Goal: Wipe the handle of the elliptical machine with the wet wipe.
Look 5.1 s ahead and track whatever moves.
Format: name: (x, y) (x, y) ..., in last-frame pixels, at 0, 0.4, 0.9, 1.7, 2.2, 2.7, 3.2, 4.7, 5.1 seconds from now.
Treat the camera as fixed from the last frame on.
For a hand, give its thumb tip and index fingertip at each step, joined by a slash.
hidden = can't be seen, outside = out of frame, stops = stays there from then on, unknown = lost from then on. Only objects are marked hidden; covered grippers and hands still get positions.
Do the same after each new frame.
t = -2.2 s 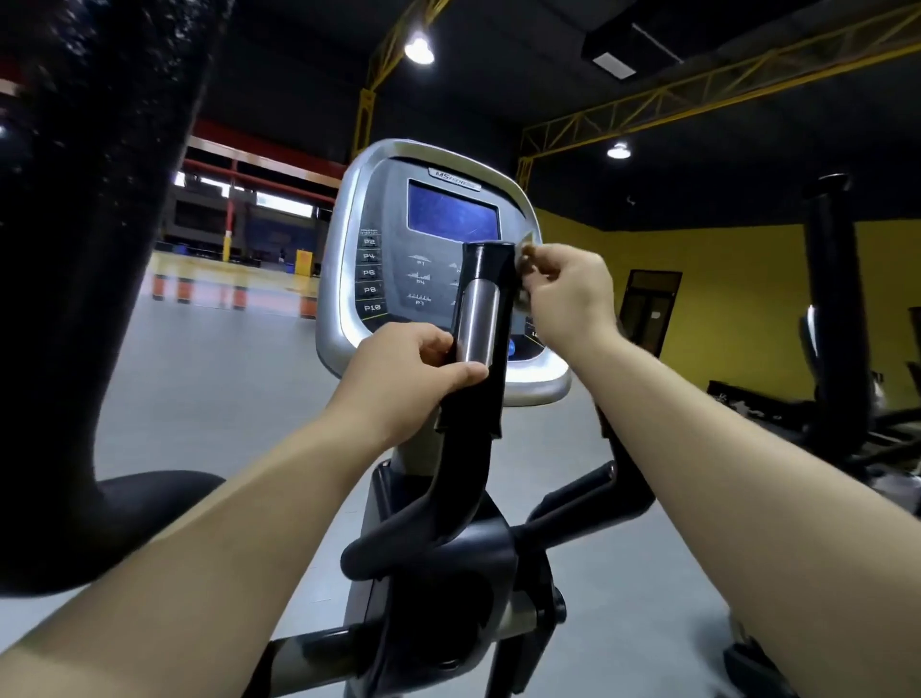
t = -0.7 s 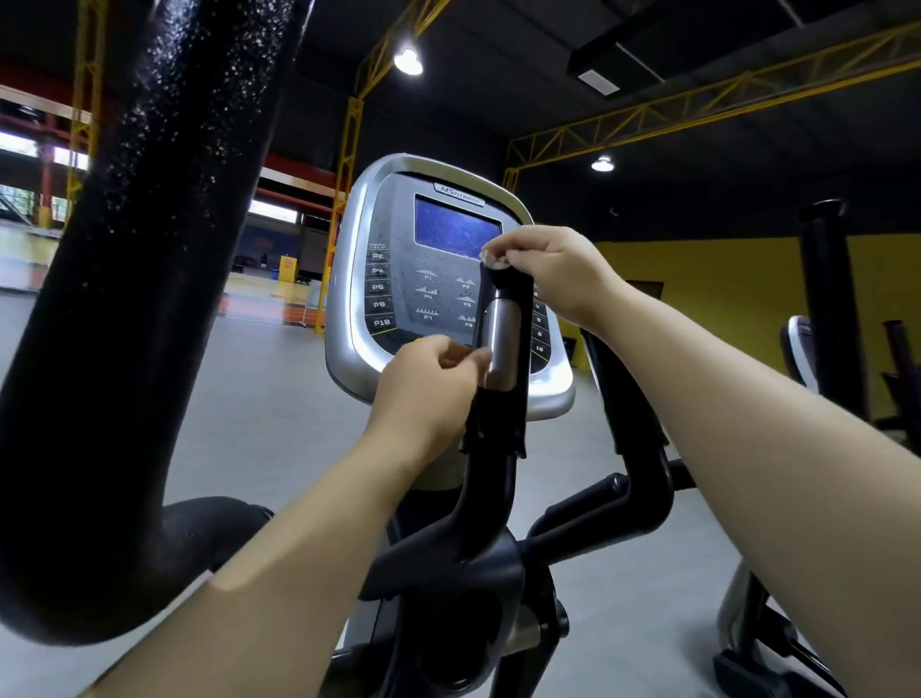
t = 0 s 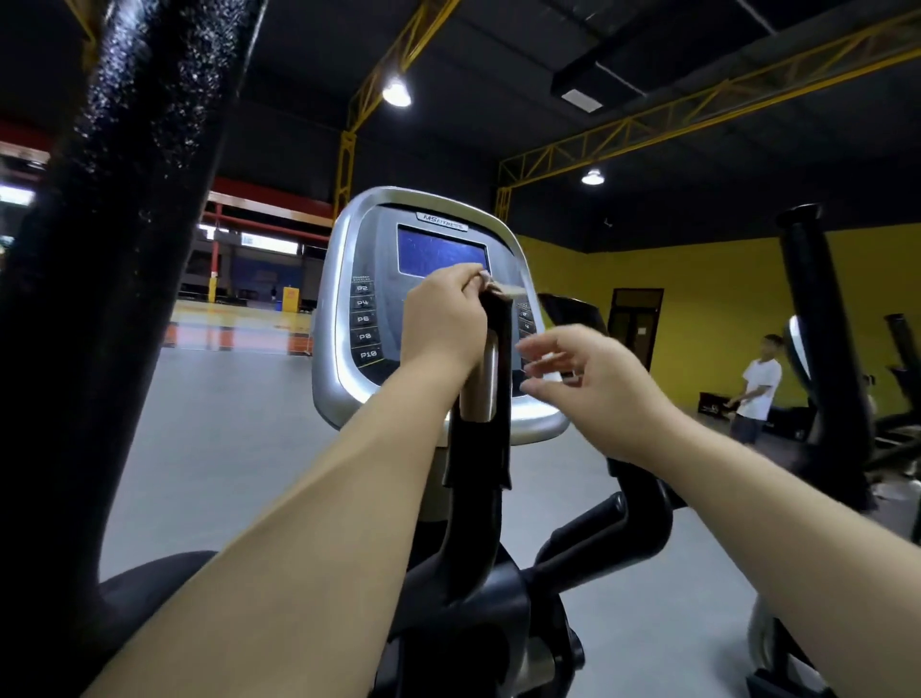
crumpled wet wipe: (498, 286) (489, 278) (468, 384) (491, 402) (514, 481) hidden hidden (696, 433) (614, 374)
left hand: (473, 273)/(483, 264) (463, 268)/(493, 277) (464, 416)/(473, 414) (478, 424)/(502, 408) (474, 432)/(470, 391) (474, 434)/(463, 389) (469, 391)/(466, 360) (604, 387)/(597, 376) (579, 309)/(578, 300)
right hand: (522, 377)/(514, 336) (505, 404)/(503, 354) (501, 404)/(492, 383) (495, 469)/(485, 405) (526, 488)/(495, 463) (501, 480)/(460, 453) (461, 315)/(458, 325) (697, 440)/(693, 441) (634, 384)/(623, 350)

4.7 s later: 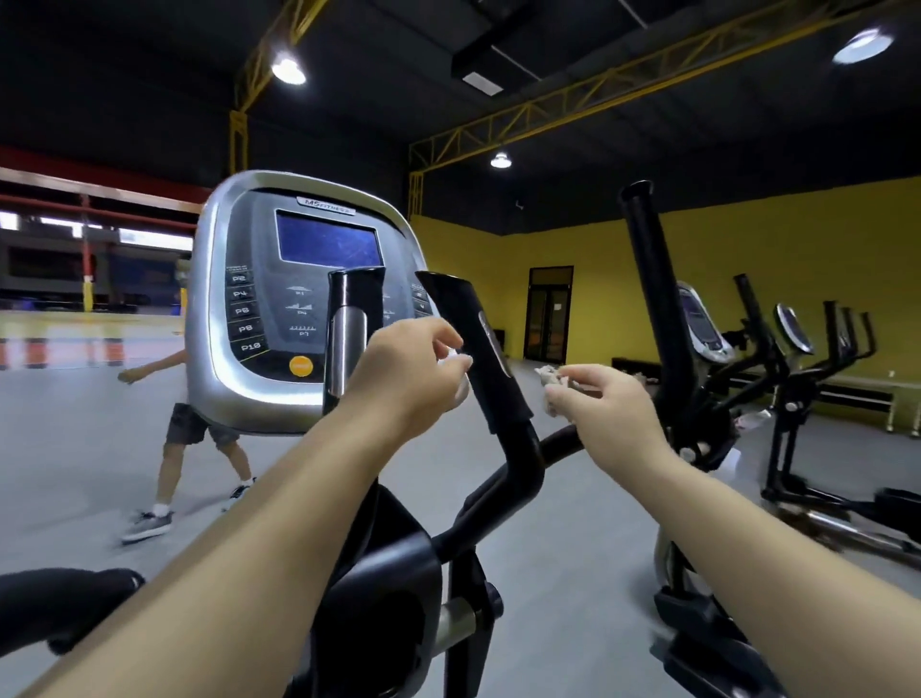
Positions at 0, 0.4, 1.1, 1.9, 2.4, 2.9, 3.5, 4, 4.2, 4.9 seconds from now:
crumpled wet wipe: (551, 381) (487, 339) (500, 351) (415, 271) (414, 284) (433, 328) (513, 371) (439, 259) (425, 255) (437, 338)
left hand: (468, 349)/(465, 341) (451, 281)/(452, 274) (437, 271)/(451, 275) (398, 249)/(392, 258) (394, 251)/(392, 256) (373, 274)/(384, 262) (375, 287)/(378, 280) (390, 278)/(387, 260) (384, 276)/(386, 257) (379, 281)/(383, 263)
right hand: (551, 387)/(551, 389) (505, 346)/(493, 317) (517, 367)/(504, 345) (427, 253)/(412, 261) (441, 314)/(412, 305) (475, 347)/(434, 336) (474, 380)/(487, 376) (422, 295)/(442, 246) (431, 300)/(417, 268) (462, 399)/(470, 380)

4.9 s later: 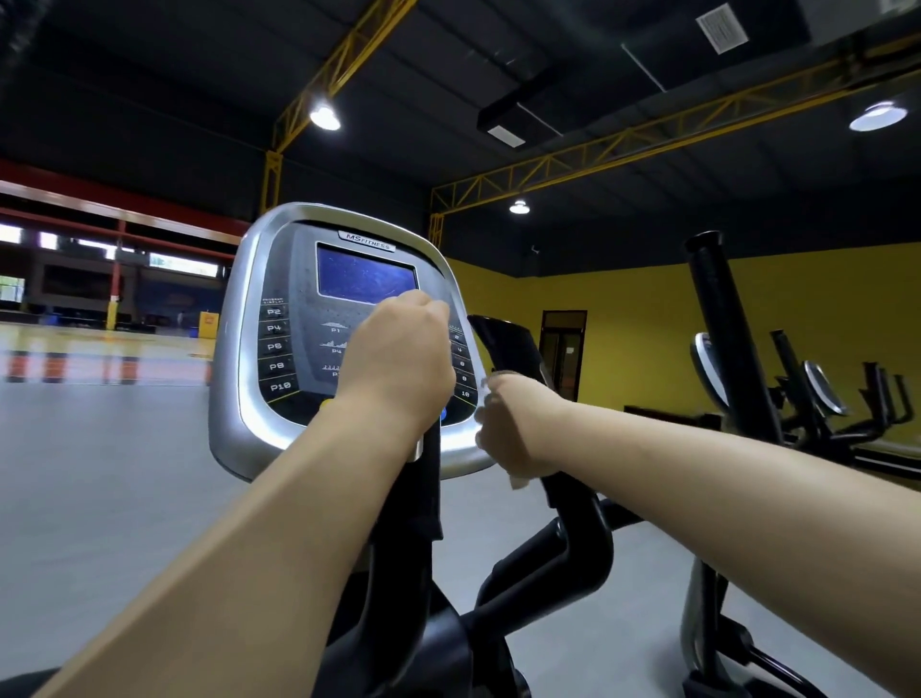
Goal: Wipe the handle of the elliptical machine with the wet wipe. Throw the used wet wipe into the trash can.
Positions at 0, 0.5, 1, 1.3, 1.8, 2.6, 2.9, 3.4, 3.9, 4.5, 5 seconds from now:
crumpled wet wipe: (484, 391) (527, 416) (663, 675) outside hidden outside outside (50, 605) (271, 522) (404, 483) (493, 486)
left hand: (436, 329)/(439, 309) (433, 353)/(438, 337) (489, 584)/(460, 604) outside unknown
right hand: (512, 464)/(518, 441) (531, 491)/(553, 496) (652, 631)/(667, 639) outside unknown

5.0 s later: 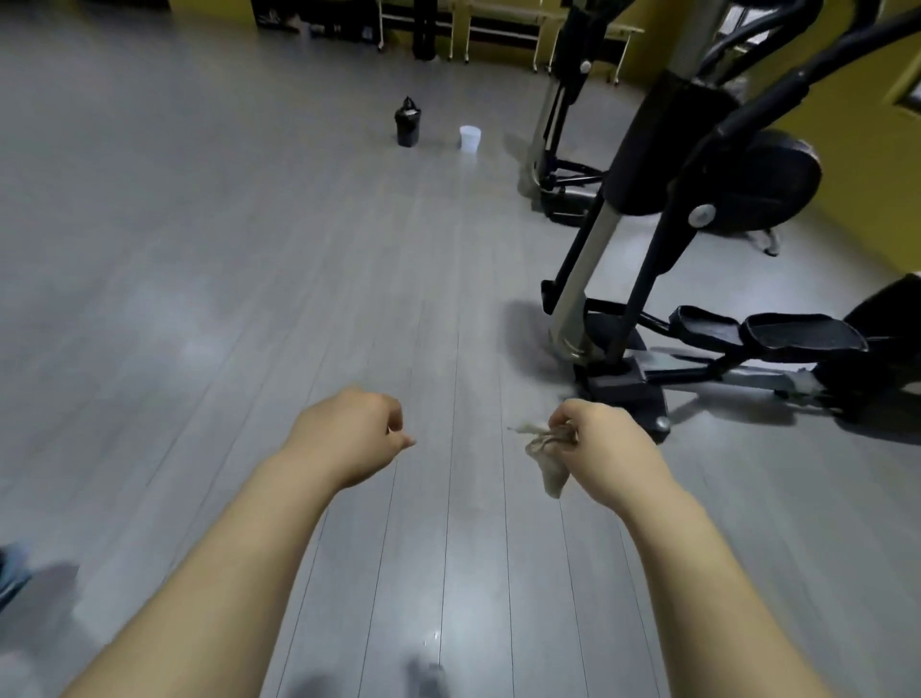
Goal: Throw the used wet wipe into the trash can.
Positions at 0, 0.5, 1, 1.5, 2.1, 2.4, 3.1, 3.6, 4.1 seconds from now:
crumpled wet wipe: (547, 455) (487, 225) (494, 142) (489, 90) (477, 66) (479, 53) (447, 41) (437, 40) (418, 43)
left hand: (412, 428)/(396, 432) (407, 223)/(396, 229) (445, 136)/(439, 141) (451, 93)/(446, 97) (448, 64)/(444, 68) (451, 57)/(447, 62) (424, 46)/(422, 49) (418, 42)/(415, 44) (403, 44)/(401, 47)
right hand: (553, 442)/(550, 431) (488, 218)/(488, 214) (495, 140)/(494, 137) (490, 86)/(489, 86) (483, 62)/(480, 64) (481, 50)/(480, 52) (451, 38)/(450, 40) (439, 37)/(438, 39) (420, 43)/(419, 40)

